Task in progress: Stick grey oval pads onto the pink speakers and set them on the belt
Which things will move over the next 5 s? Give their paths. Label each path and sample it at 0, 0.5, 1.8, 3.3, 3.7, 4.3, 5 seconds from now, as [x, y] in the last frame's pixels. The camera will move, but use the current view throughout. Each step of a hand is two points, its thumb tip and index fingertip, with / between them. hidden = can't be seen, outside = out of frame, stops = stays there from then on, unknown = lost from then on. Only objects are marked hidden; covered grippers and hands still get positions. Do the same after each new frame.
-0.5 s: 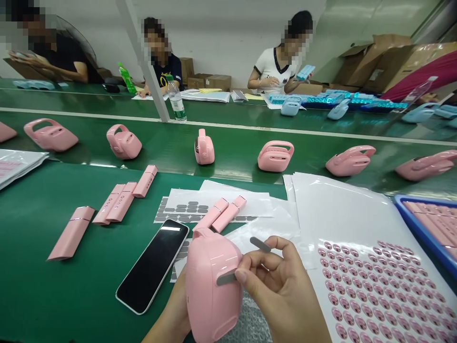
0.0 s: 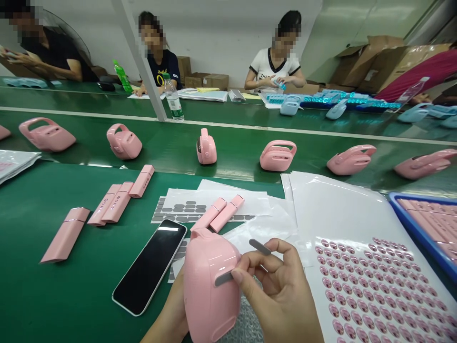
pink speaker with handle: [211, 286] [208, 281] [207, 273] [272, 154] [281, 157] stops
white sheet of grey oval pads: [241, 238] [241, 238] [241, 238] hidden [253, 247] [217, 263] [219, 256]
blank white backing sheet: [289, 243] [289, 243] [289, 243] [289, 243] [289, 243] [197, 302] [191, 297]
grey oval pad: [224, 278] [220, 263] [214, 251] hidden hidden hidden hidden
grey oval pad: [260, 247] [236, 293] [218, 307] hidden hidden hidden hidden
left hand: [216, 258]/[214, 272] [215, 262]/[211, 261] [213, 270]/[208, 262] [274, 144]/[269, 139] [245, 259]/[244, 244] [217, 329]/[224, 298] [224, 305]/[227, 284]
right hand: [238, 264]/[261, 251] [243, 281]/[241, 291] [226, 294]/[222, 307] unknown

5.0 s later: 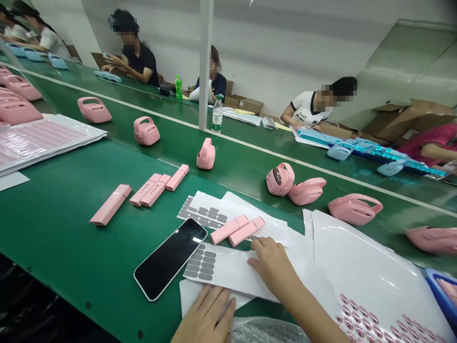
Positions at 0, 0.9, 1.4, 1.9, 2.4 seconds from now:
black-screen smartphone: [171, 258] [172, 251] [149, 253] [263, 285] [286, 293]
white sheet of grey oval pads: [232, 270] [244, 272] [233, 271] [207, 266] [213, 271]
left hand: [227, 323]/[234, 302] [179, 280]/[189, 260] [151, 263]/[139, 250] [216, 304]/[222, 270] [201, 294]/[212, 274]
right hand: [256, 254]/[254, 250] [224, 291]/[218, 276] [205, 297]/[200, 272] [275, 260]/[277, 247] [282, 270]/[289, 261]

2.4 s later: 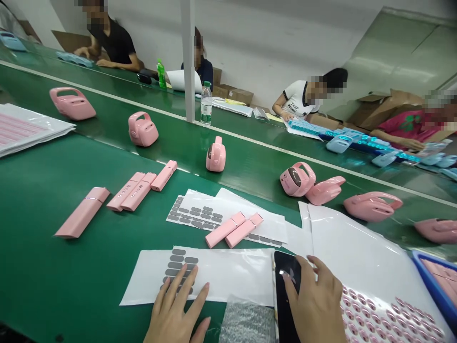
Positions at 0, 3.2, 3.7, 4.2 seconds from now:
black-screen smartphone: [291, 297] [294, 312] stops
grey oval pad: hidden hidden [185, 286] outside
grey oval pad: hidden hidden [211, 255] [210, 282]
right hand: [285, 271]/[290, 259] [202, 266]/[206, 235] [185, 286]/[212, 250] outside/[215, 281]

